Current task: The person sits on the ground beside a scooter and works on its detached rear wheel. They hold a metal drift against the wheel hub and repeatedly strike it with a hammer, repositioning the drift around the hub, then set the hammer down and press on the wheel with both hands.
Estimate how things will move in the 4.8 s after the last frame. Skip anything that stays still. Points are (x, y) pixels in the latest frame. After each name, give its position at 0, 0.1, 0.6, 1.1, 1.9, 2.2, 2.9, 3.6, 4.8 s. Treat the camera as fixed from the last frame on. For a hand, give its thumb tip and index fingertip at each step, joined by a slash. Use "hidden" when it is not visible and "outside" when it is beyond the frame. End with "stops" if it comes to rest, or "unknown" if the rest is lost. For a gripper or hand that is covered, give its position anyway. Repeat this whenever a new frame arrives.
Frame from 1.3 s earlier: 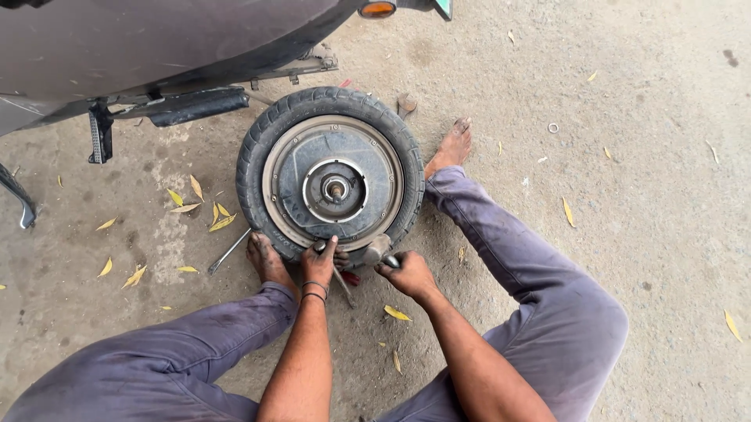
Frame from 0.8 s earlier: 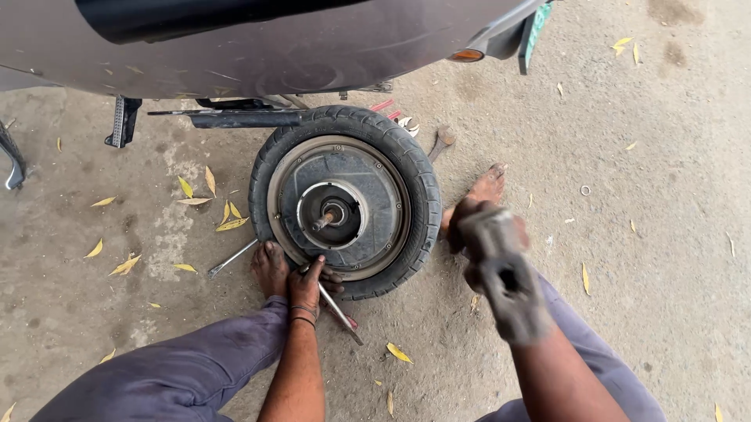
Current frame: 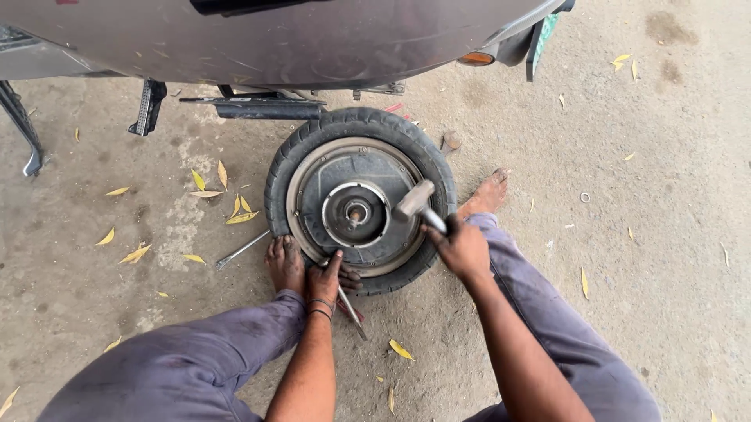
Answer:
hammer with metal handle: (426, 211) (403, 232) (440, 172) (443, 264) (396, 333) (405, 340) (432, 351) stops
steel drift chisel: (347, 305) (347, 300) (342, 302) (343, 302) (342, 304) (340, 300) (339, 298) (404, 296) hidden
left hand: (343, 248)/(350, 266) (348, 248)/(354, 265) (339, 246)/(345, 264) (331, 246)/(338, 261) (333, 244)/(340, 260) (336, 245)/(343, 261) (338, 240)/(342, 257) (414, 255)/(407, 259) (336, 245)/(297, 228)
right hand: (416, 227)/(434, 228) (407, 244)/(427, 243) (441, 183)/(450, 186) (430, 269)/(441, 271) (410, 336)/(414, 327) (428, 340)/(426, 338) (383, 319)/(392, 310) (396, 319)/(406, 327) (400, 183)/(407, 184)

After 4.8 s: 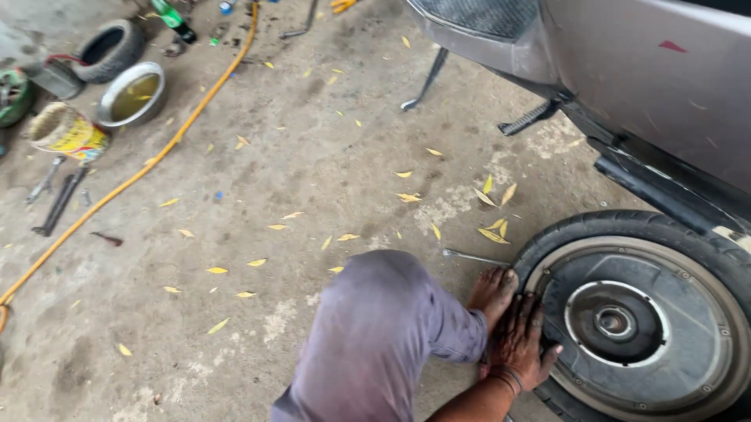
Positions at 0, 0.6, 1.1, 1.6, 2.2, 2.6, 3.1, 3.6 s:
scooter wheel with hub motor: (634, 322) (630, 338) (630, 340) (627, 344) (633, 350) (644, 356) (654, 366) hidden
left hand: (560, 348)/(539, 299) (557, 362)/(541, 313) (562, 236)/(542, 215) (538, 261)/(519, 257) (557, 229)/(551, 237) (560, 238)/(551, 245) (557, 239)/(549, 249) unknown
right hand: (700, 369)/(703, 376) outside outside outside outside outside outside outside

